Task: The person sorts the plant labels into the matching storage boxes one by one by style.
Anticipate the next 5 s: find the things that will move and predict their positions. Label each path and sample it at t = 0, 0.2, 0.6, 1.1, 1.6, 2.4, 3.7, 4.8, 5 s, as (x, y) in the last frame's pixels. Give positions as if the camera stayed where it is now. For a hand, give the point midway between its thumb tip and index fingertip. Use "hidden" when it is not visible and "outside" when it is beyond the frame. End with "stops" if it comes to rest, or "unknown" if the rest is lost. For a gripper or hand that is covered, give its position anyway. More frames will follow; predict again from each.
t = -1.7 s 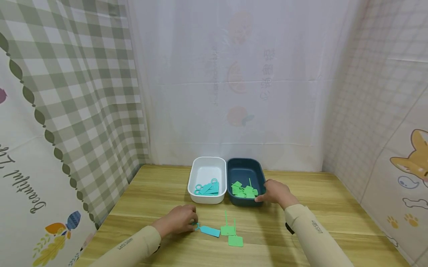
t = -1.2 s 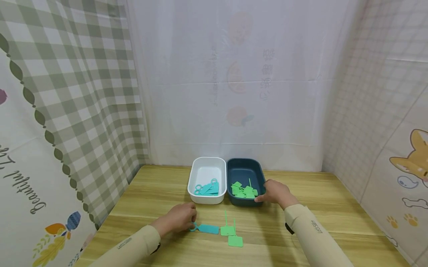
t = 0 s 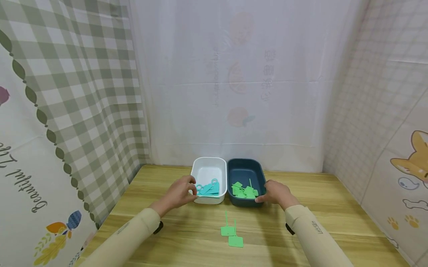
turquoise ring-top plant label: (208, 195) (209, 189) (209, 177) (211, 181) (210, 187) hidden hidden hidden hidden
left hand: (199, 200) (201, 192) (201, 182) (205, 184) (206, 184) (218, 196) (225, 223) (220, 232) (226, 235)

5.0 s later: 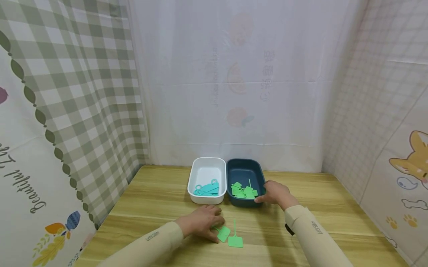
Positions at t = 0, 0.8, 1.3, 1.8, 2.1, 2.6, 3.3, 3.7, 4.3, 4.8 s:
green T-shaped plant label: (223, 234) (224, 233) (221, 229) (221, 223) (224, 217) (232, 200) (241, 190) (250, 193) hidden hidden
left hand: (225, 235) (227, 236) (222, 234) (223, 227) (226, 220) (235, 203) (245, 192) (250, 190) (243, 192) (244, 206)

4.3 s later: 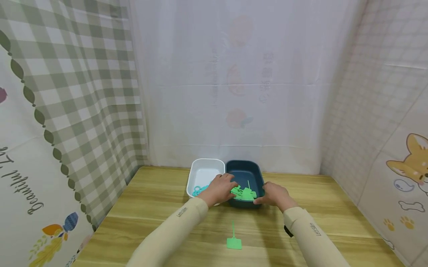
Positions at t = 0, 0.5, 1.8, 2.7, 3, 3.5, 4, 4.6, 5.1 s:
green T-shaped plant label: (234, 243) (234, 243) (237, 230) (236, 230) (236, 230) (236, 229) (236, 230) (238, 229) (238, 220)
left hand: (241, 194) (243, 208) (227, 227) (229, 232) (237, 233) (237, 234) (237, 233) (239, 231) (241, 219)

